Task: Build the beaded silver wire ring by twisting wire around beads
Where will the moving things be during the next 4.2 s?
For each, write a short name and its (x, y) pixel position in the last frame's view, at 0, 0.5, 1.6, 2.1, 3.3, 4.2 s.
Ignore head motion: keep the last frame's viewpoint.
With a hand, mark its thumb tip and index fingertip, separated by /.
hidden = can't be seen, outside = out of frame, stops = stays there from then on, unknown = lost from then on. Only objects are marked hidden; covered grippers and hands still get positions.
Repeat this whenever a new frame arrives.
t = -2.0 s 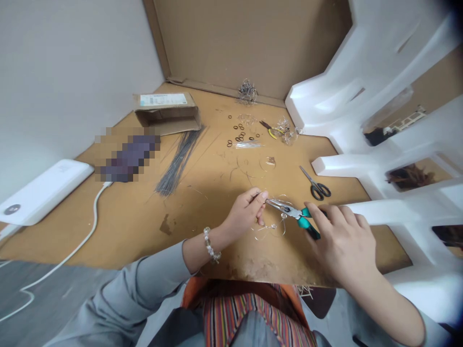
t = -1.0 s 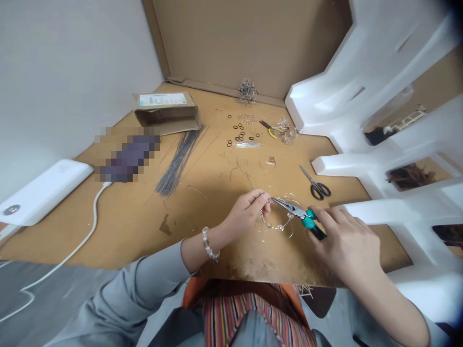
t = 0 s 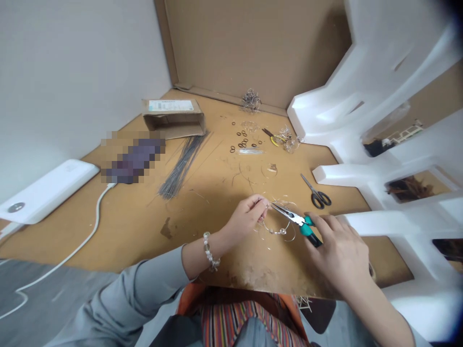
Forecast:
teal-handled needle-nose pliers: (304, 224) (304, 222) (303, 220) (303, 221) (285, 211) (298, 210)
left hand: (269, 201)/(264, 213) (268, 200)/(264, 214) (267, 200)/(265, 216) (266, 202)/(263, 216) (268, 196)/(269, 204) (265, 194)/(265, 205)
right hand: (306, 229)/(309, 216) (307, 227)/(310, 212) (313, 224)/(312, 212) (309, 227)/(311, 215) (284, 215)/(287, 204) (296, 201)/(285, 196)

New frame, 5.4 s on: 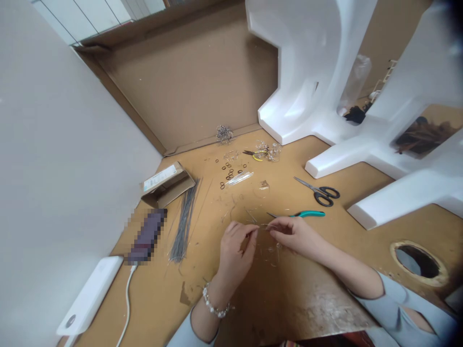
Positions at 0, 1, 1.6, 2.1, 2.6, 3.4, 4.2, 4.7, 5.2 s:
beaded silver wire ring: (266, 239) (267, 240) (266, 237) (269, 237) (266, 239) (262, 241) (261, 246) (261, 248) (262, 251)
left hand: (255, 233)/(261, 231) (254, 226)/(251, 231) (250, 224)/(249, 226) (253, 228)/(253, 228) (249, 227)/(248, 223) (249, 222)/(249, 222) (256, 229)/(253, 225) (253, 226)/(253, 225) (257, 230)/(256, 233)
right hand: (272, 235)/(267, 235) (272, 237)/(267, 228) (274, 222)/(270, 219) (272, 225)/(269, 220) (271, 225)/(268, 221) (265, 228)/(265, 224) (264, 232)/(263, 227) (263, 236)/(263, 230) (263, 236)/(264, 230)

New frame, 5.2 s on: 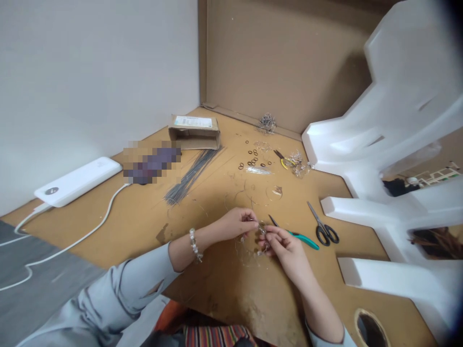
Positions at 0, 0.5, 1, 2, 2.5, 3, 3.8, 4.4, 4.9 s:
short silver wire piece: hidden hidden hidden (266, 175) (270, 185) (275, 196) (289, 198) stops
left hand: (260, 226)/(256, 227) (255, 224)/(254, 227) (255, 223)/(256, 224) (251, 214)/(255, 215) (262, 207)/(265, 209) (273, 197)/(273, 201) (294, 198)/(285, 198) (297, 196)/(287, 195) (292, 200)/(288, 201)
right hand: (266, 234)/(263, 229) (285, 195)/(281, 193) (260, 172)/(262, 166) (269, 179)/(265, 179) (273, 209)/(266, 210) (279, 200)/(277, 203) (292, 203)/(291, 203) (296, 204)/(295, 204) (287, 206)/(294, 197)

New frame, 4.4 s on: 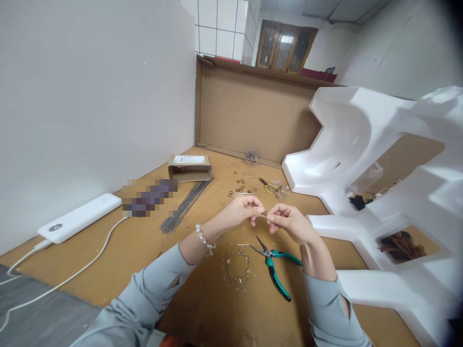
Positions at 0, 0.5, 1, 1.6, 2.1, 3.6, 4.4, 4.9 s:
teal-handled needle-nose pliers: (271, 256) (271, 256) (272, 256) (285, 250) (310, 230) (303, 231) (314, 237) (314, 228)
short silver wire piece: (263, 215) (264, 215) (257, 211) (259, 215) (261, 216) (265, 224) (268, 241) (269, 236)
left hand: (267, 211)/(262, 211) (265, 215)/(265, 217) (258, 207)/(254, 209) (260, 207)/(253, 208) (264, 213)/(258, 214) (266, 219)/(259, 220) (268, 227)/(262, 233) (272, 232)/(265, 235)
right hand: (268, 218)/(269, 218) (261, 219)/(267, 213) (278, 288)/(275, 248) (288, 266)/(288, 254) (315, 233)/(313, 220) (314, 227)/(305, 219) (338, 244)/(316, 232) (331, 237)/(319, 224)

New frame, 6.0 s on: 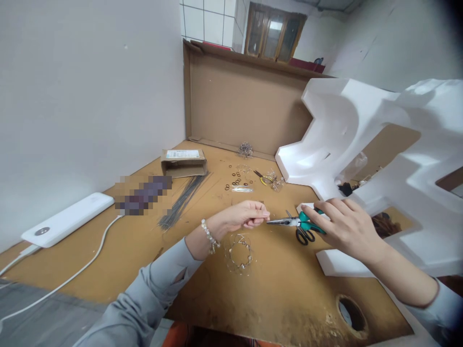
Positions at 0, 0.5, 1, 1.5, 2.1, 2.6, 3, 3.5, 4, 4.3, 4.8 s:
teal-handled needle-nose pliers: (302, 222) (303, 222) (303, 224) (303, 233) (300, 234) (300, 235) (299, 235) (299, 238) (299, 240) (299, 241) (299, 235)
left hand: (271, 216)/(263, 219) (271, 217)/(262, 220) (272, 218)/(262, 222) (273, 222)/(261, 227) (279, 227)/(269, 232) (258, 202)/(252, 209) (270, 216)/(262, 224) (264, 212)/(257, 219) (264, 214)/(254, 221) (265, 211)/(257, 219) (264, 203)/(252, 211)
right hand: (317, 215)/(304, 209) (317, 216)/(304, 208) (317, 217)/(304, 210) (317, 246)/(311, 243) (304, 241)/(294, 251) (304, 244)/(294, 254) (304, 243)/(293, 256) (306, 247)/(295, 261) (306, 249)/(296, 263) (306, 251)/(296, 264) (308, 248)/(300, 253)

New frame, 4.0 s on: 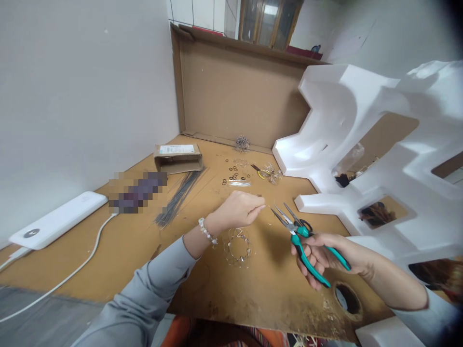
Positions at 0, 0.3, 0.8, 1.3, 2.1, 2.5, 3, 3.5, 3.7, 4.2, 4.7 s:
teal-handled needle-nose pliers: (297, 232) (297, 233) (298, 227) (297, 222) (282, 228) stops
short silver wire piece: (268, 206) (269, 204) hidden hidden (270, 221) (257, 219) (264, 216) (260, 217) (259, 217) (255, 221) (251, 230)
left hand: (262, 208)/(252, 215) (263, 204)/(255, 213) (262, 196)/(250, 205) (261, 194)/(254, 202) (269, 220)/(259, 225) (256, 222)/(249, 228) (237, 228)/(233, 231) (239, 227)/(237, 232) (243, 226)/(239, 231) stops
right hand: (305, 240)/(295, 255) (305, 243)/(294, 256) (306, 240)/(298, 244) (298, 229)/(302, 226) (278, 224)/(282, 221) (258, 219)/(254, 224) (267, 216)/(263, 218) (264, 216)/(260, 221) (263, 216)/(259, 220) (261, 219)/(257, 224) (254, 228)/(252, 233)

